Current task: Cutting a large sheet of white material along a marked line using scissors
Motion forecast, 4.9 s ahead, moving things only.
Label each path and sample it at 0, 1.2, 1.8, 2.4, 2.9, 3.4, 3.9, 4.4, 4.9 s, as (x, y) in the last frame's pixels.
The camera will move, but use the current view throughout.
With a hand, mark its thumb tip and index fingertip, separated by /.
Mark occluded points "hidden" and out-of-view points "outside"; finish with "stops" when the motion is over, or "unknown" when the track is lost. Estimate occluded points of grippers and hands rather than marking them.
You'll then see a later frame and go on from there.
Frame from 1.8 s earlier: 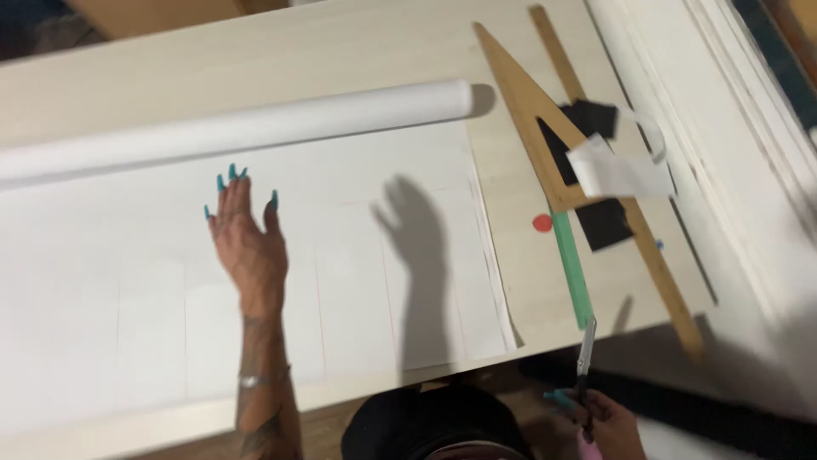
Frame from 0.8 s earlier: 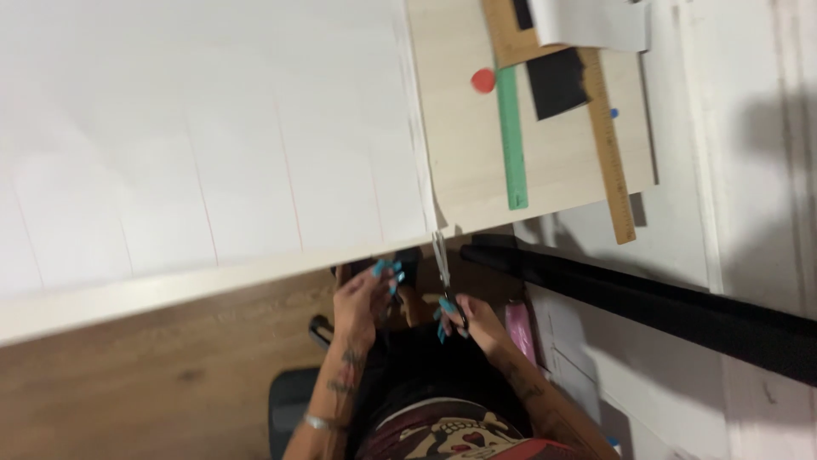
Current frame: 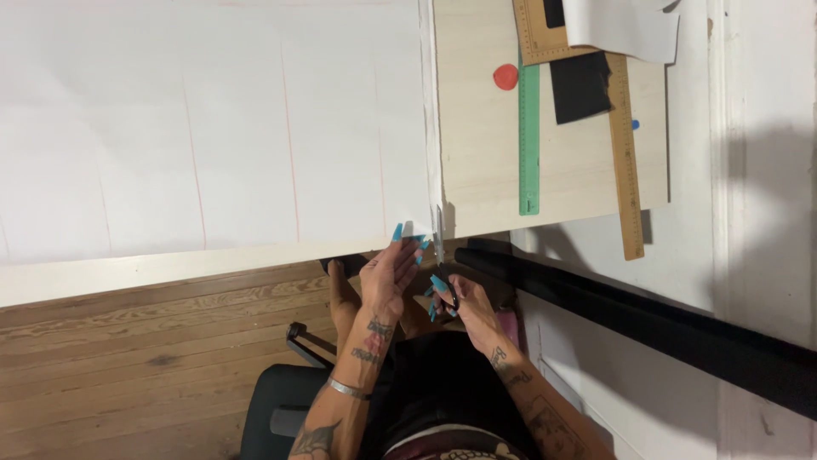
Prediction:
black-handled metal scissors: (440, 259) (435, 258) (408, 265) (383, 254) (379, 254) (377, 255) (376, 254) (374, 249) (377, 243)
large white sheet with red lines: (217, 118) (221, 116) (201, 113) (202, 101) (193, 105) (196, 104) stops
left hand: (403, 238)/(408, 243) (406, 232)/(402, 239) (341, 224)/(344, 236) (352, 228)/(339, 242) stops
right hand: (432, 283)/(441, 296) (429, 283)/(433, 292) (398, 293)/(404, 306) (375, 276)/(382, 293) (367, 278)/(374, 290) (360, 280)/(375, 293) (356, 282)/(371, 296) (358, 275)/(376, 292) (366, 268)/(365, 280)

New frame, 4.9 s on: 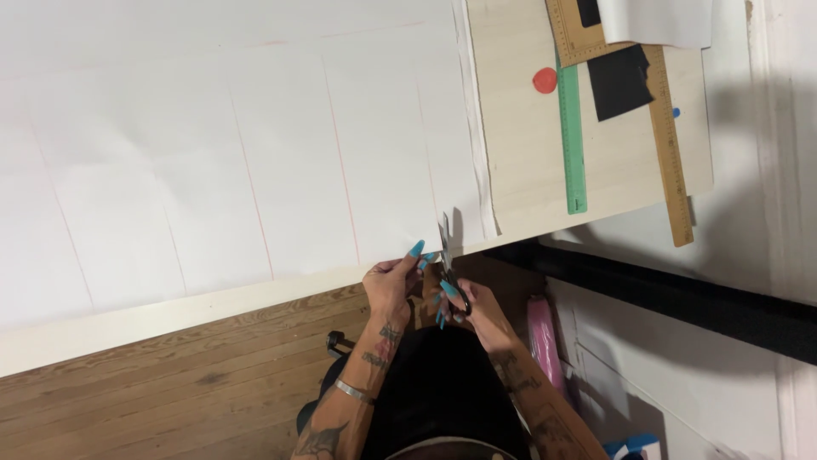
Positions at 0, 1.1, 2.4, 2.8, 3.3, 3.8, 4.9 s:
black-handled metal scissors: (448, 263) (443, 249) (441, 230) (439, 222) (440, 215) (438, 200) (430, 180)
large white sheet with red lines: (249, 141) (239, 143) (236, 137) (232, 138) (233, 137) (227, 135) (217, 136)
right hand: (442, 289)/(440, 300) (425, 269)/(439, 284) (423, 253)/(437, 267) (420, 245)/(434, 259) (420, 236)/(432, 248) (419, 221)/(434, 236) (410, 204)/(424, 215)

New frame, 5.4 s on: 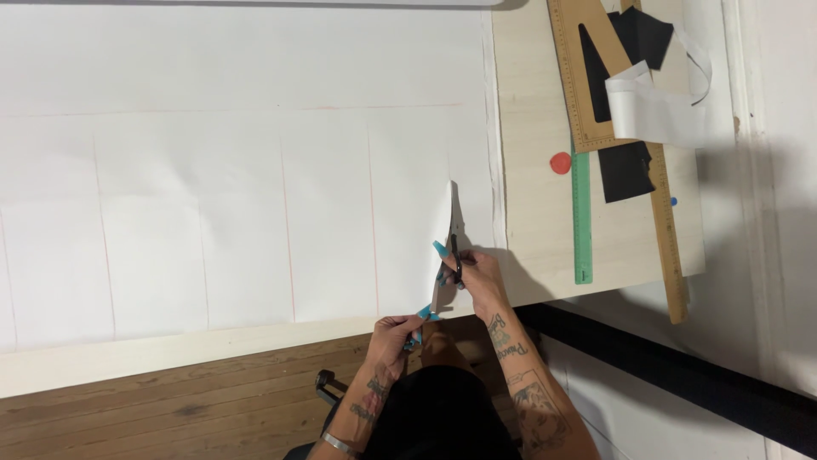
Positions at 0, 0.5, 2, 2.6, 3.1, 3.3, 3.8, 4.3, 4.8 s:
black-handled metal scissors: (454, 233) (455, 219) (453, 185) (454, 180) (451, 164) (451, 163) (450, 153) (449, 153) (512, 252)
large white sheet with red lines: (262, 181) (260, 181) (256, 177) (249, 175) (245, 174) (247, 173) (244, 172) (245, 172) (231, 172)
left hand: (429, 314)/(426, 321) (423, 313)/(426, 322) (421, 311)/(425, 319) (424, 310)/(428, 318) (424, 311)/(426, 321) (425, 307)/(429, 318) (423, 308)/(430, 316) (425, 308)/(424, 320) (414, 333)/(414, 340)
right hand: (436, 249)/(448, 263) (439, 238)/(447, 245) (435, 201)/(443, 208) (437, 197)/(445, 210) (434, 178)/(442, 193) (432, 177)/(443, 188) (432, 165)/(447, 178) (431, 166)/(441, 181) (503, 271)/(504, 279)

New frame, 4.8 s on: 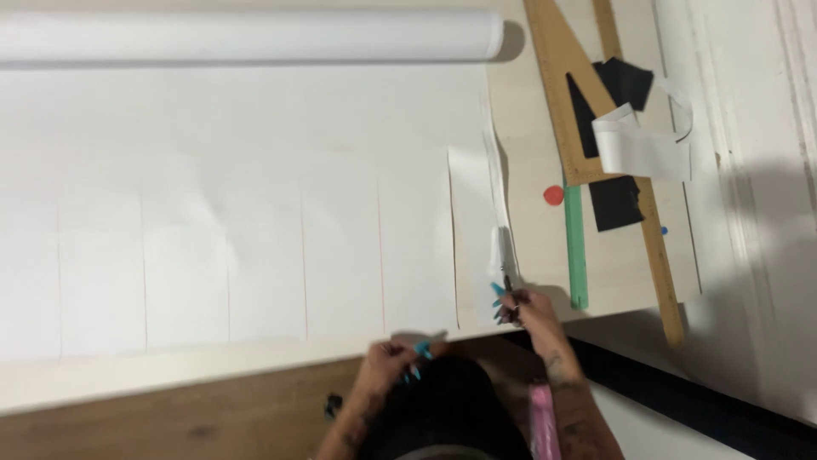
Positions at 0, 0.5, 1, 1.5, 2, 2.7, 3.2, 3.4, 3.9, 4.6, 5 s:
black-handled metal scissors: (507, 279) (541, 200) (510, 127) (501, 120) (494, 121) (491, 130) (485, 131) (482, 130) (481, 132) (480, 130) (472, 132)
large white sheet with red lines: (259, 211) (259, 211) (306, 184) (321, 183) (319, 186) (321, 198) (323, 200) (320, 198) (319, 201) stops
left hand: (417, 353)/(417, 359) (419, 277)/(413, 256) (520, 190)/(492, 164) (527, 180)/(501, 159) (487, 177)/(450, 164) (487, 179)/(463, 156) stops
right hand: (499, 296)/(500, 303) (552, 213)/(558, 221) (528, 140)/(551, 140) (521, 127)/(537, 121) (515, 127)/(530, 123) (512, 141)/(517, 137) (507, 143)/(509, 137) (504, 141)/(506, 136) (506, 146)/(505, 138) (503, 145)/(505, 137) (497, 148)/(501, 139)

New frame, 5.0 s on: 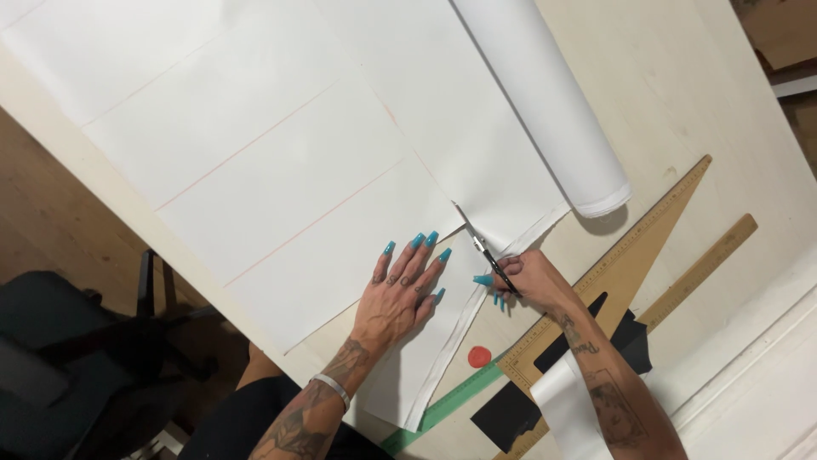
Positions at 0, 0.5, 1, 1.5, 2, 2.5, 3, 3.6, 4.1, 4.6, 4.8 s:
black-handled metal scissors: (481, 247) (476, 238) (482, 251) (495, 255) (512, 238) (489, 239) (513, 234) (475, 230) (470, 227) stops
large white sheet with red lines: (287, 128) (282, 126) (276, 128) (275, 124) (273, 122) (269, 115) (273, 113) (269, 118) stops
left hand: (437, 298)/(446, 257) (437, 296)/(445, 255) (436, 298)/(441, 255) (436, 283)/(426, 240) (413, 266)/(404, 234) (399, 262)/(407, 239) (390, 251)/(404, 233) (408, 271)/(418, 248) (417, 277)/(415, 251) stops
right hand: (479, 285)/(493, 281) (476, 275)/(489, 274) (481, 288)/(494, 286) (499, 288)/(518, 304) (523, 256)/(538, 269) (497, 251)/(508, 274) (526, 245)/(544, 270) (475, 261)/(485, 266) (465, 262)/(478, 262) stops

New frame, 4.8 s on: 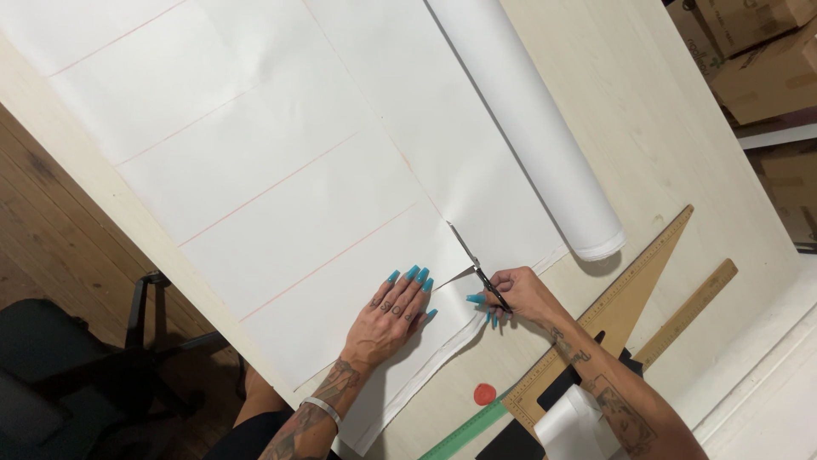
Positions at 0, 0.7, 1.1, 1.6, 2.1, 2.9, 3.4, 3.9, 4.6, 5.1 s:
black-handled metal scissors: (477, 267) (470, 256) (468, 252) (460, 239) (457, 232) (450, 222) (447, 216) (442, 209) stops
right hand: (475, 300)/(487, 299) (466, 292)/(478, 289) (466, 288)/(477, 286) (457, 272)/(471, 273) (447, 261)/(467, 267) (440, 251)/(459, 258) (435, 243)/(455, 250) (429, 236)/(452, 243) stops

